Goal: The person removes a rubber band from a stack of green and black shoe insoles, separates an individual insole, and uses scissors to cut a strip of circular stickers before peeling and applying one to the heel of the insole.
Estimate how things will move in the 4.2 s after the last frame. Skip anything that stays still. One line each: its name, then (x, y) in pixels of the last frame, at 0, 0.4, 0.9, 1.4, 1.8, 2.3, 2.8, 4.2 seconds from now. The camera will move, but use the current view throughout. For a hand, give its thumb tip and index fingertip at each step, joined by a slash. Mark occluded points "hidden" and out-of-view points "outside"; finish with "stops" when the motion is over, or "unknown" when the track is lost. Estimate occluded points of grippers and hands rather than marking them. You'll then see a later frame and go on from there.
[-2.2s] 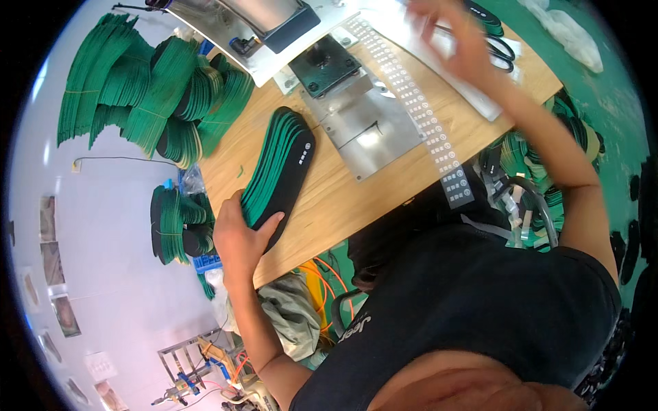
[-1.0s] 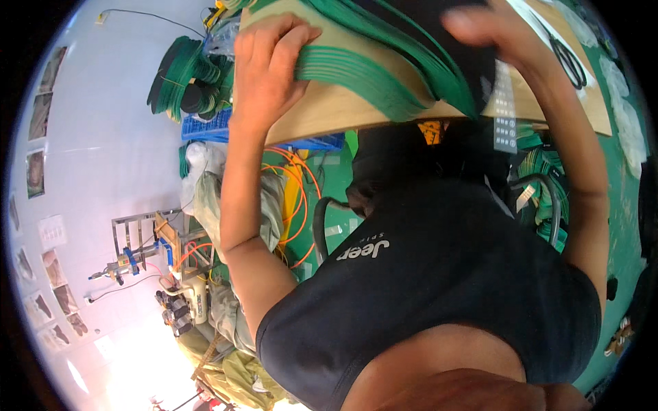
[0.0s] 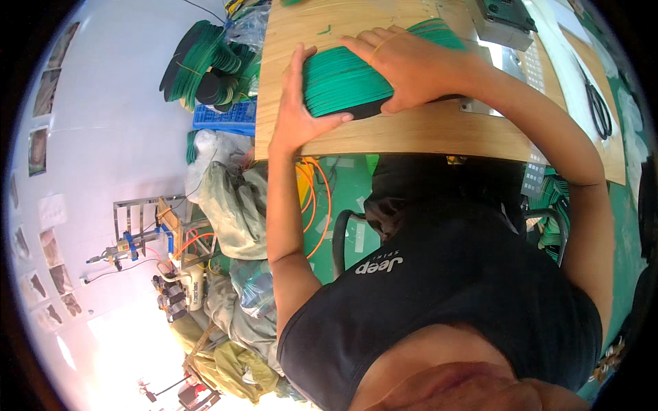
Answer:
stack of printed green and black insoles: (375, 74) (387, 75) (353, 188) (387, 288) (405, 248) (570, 106) (628, 157) (598, 212)
yellow rubber band: (378, 47) (365, 43) (361, 120) (410, 198) (333, 115) (592, 73) (607, 153) hidden
left hand: (352, 118)/(300, 45) (368, 135)/(302, 59) (295, 103)/(307, 92) (414, 172)/(429, 153) (295, 57)/(309, 53) (538, 38)/(542, 41) (563, 163)/(563, 148) (442, 101)/(448, 93)
right hand: (393, 100)/(343, 38) (384, 102)/(340, 45) (391, 216)/(330, 147) (451, 307)/(383, 246) (440, 264)/(392, 181) (572, 141)/(603, 73) unknown

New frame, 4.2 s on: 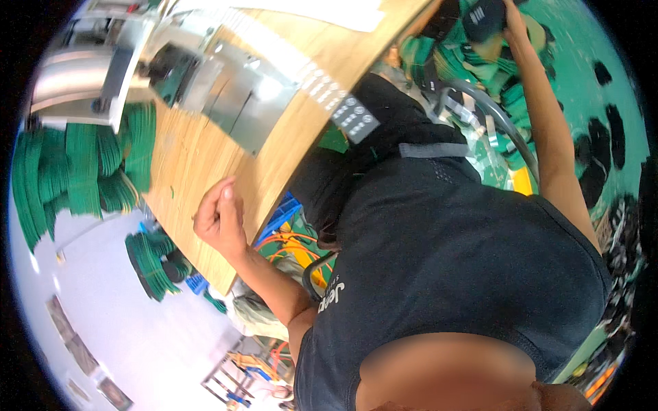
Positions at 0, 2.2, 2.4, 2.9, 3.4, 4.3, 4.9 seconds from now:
banded bundle of tan and green insoles: hidden (170, 271) (204, 238) (216, 225) (220, 219) (184, 253) (167, 233)
stack of black-topped green insoles: hidden hidden hidden hidden hidden (207, 238) (237, 192)
left hand: (227, 187)/(226, 175) (119, 289)/(107, 296) (163, 243)/(140, 239) (191, 242)/(160, 243) (195, 237)/(157, 247) (169, 264)/(162, 260) (235, 223)/(207, 190)
right hand: outside outside (205, 171)/(186, 166) (207, 252)/(182, 223) (211, 240)/(191, 211) (245, 226)/(199, 211) (262, 190)/(217, 178)

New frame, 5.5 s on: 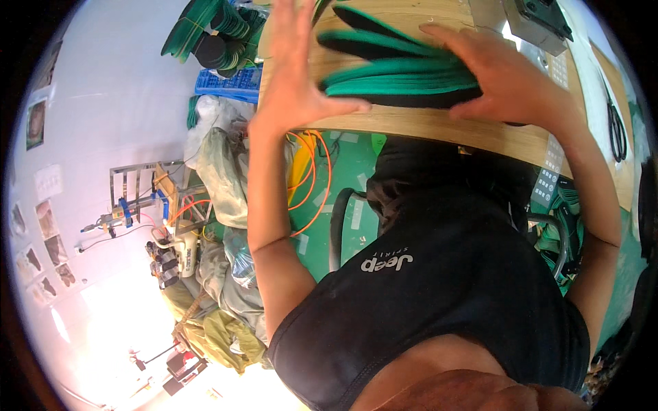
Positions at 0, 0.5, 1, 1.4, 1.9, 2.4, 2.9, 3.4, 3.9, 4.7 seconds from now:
stack of black-topped green insoles: (411, 77) (408, 73) (419, 69) (415, 63) (419, 69) (412, 67) (458, 80) (455, 80) (454, 78) (468, 47)
left hand: (366, 105)/outside (374, 95)/(361, 39) (358, 89)/(339, 40) (361, 94)/(332, 45) (366, 95)/(339, 50) (349, 89)/(324, 44) (368, 51)/(360, 35) (388, 113)/(363, 35) (380, 109)/(346, 25) (406, 67)/outside
right hand: (454, 101)/(435, 39) (459, 103)/(435, 33) (491, 111)/(481, 50) (469, 98)/(472, 32) (474, 111)/(486, 43) (475, 107)/(480, 49) (529, 95)/(534, 63) (509, 134)/(518, 69) (511, 119)/(528, 72) (524, 87)/(537, 69)

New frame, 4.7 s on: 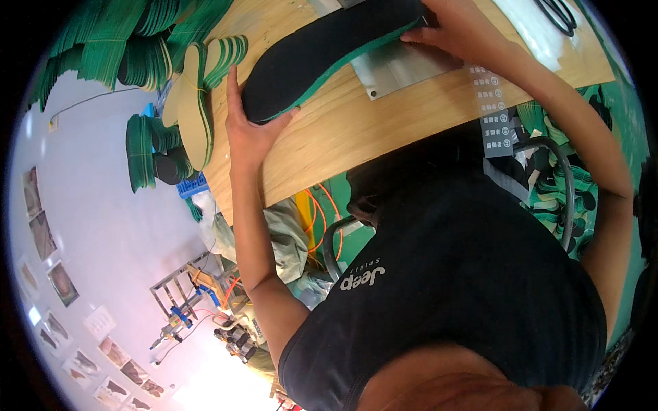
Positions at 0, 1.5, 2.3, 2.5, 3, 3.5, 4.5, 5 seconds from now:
stack of black-topped green insoles: (329, 49) (315, 42) (315, 42) (315, 42) (327, 27) (331, 29) (329, 37) (334, 36)
translucent strip of logo stickers: (488, 92) (427, 82) (372, 71) (381, 74) (416, 61) (423, 64) (428, 75) (440, 71)
left hand: (297, 109)/(232, 63) (437, 54)/(445, 59) (279, 28)/(281, 21) (334, 51)/(334, 37) (348, 46)/(313, 2) (354, 44)/(317, 5) (350, 50)/(316, 2) (337, 45)/(320, 17)
right hand: (413, 38)/(413, 7) (461, 193)/(448, 171) (355, 52)/(358, 70) (359, 45)/(360, 62) (395, 19)/(389, 33) (405, 18)/(397, 29) (403, 20)/(395, 32) (437, 18)/(425, 15)

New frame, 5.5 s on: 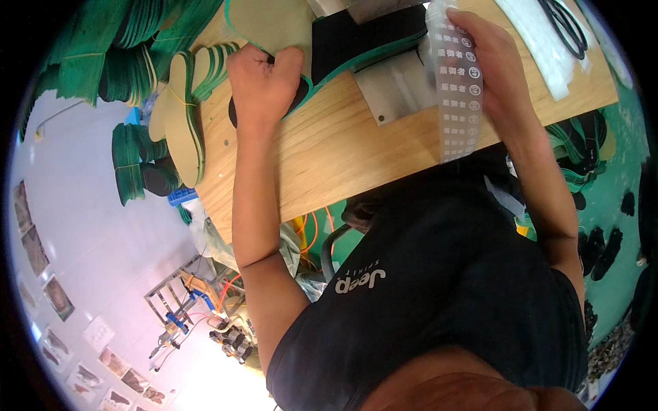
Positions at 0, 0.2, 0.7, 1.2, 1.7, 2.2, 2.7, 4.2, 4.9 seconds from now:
translucent strip of logo stickers: (458, 80) (463, 78) (428, 81) (428, 83) (422, 91) (473, 73) (429, 82) (435, 83) (427, 87)
left hand: (285, 51)/(280, 63) (288, 54)/(282, 68) (295, 56)/(289, 58) (294, 57)/(293, 58) (355, 67)/(319, 19) (342, 57)/(312, 27) (295, 47)/(287, 34) (287, 48)/(275, 26) (278, 46)/(267, 35)
right hand: (459, 18)/(446, 24) (459, 25)/(449, 28) (421, 35)/(414, 48) (417, 35)/(413, 50) (419, 41)/(408, 51) (477, 22)/(464, 26) (417, 33)/(412, 46) (438, 26)/(428, 33) (420, 34)/(419, 53)

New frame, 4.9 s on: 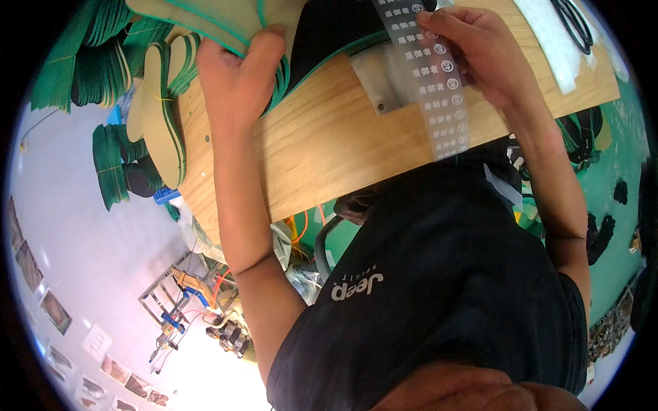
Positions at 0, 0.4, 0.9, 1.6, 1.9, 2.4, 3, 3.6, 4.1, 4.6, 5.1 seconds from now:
stack of black-topped green insoles: (314, 41) (330, 36) (326, 29) (308, 46) (309, 42) (325, 35) (309, 43) (304, 49) (303, 49) (317, 37) (311, 35)
translucent strip of logo stickers: (432, 74) (427, 85) (473, 75) (423, 75) (426, 72) (426, 85) (457, 71) (425, 78) (425, 78) (426, 86) (465, 62)
left hand: (263, 28)/(250, 16) (352, 53)/(324, 11) (333, 43)/(309, 27) (265, 18)/(241, 2) (270, 18)/(252, 6) (348, 50)/(317, 10) (284, 28)/(262, 20) (249, 29)/(224, 12) (251, 28)/(228, 13) (345, 52)/(317, 6) (286, 37)/(273, 31)
right hand: (427, 15)/(424, 36) (424, 26)/(422, 40) (488, 13)/(471, 15) (422, 20)/(426, 43) (420, 22)/(424, 41) (418, 23)/(421, 43) (457, 4)/(442, 10) (415, 20)/(419, 41) (414, 20)/(422, 46) (414, 26)/(417, 47) (466, 4)/(454, 17)

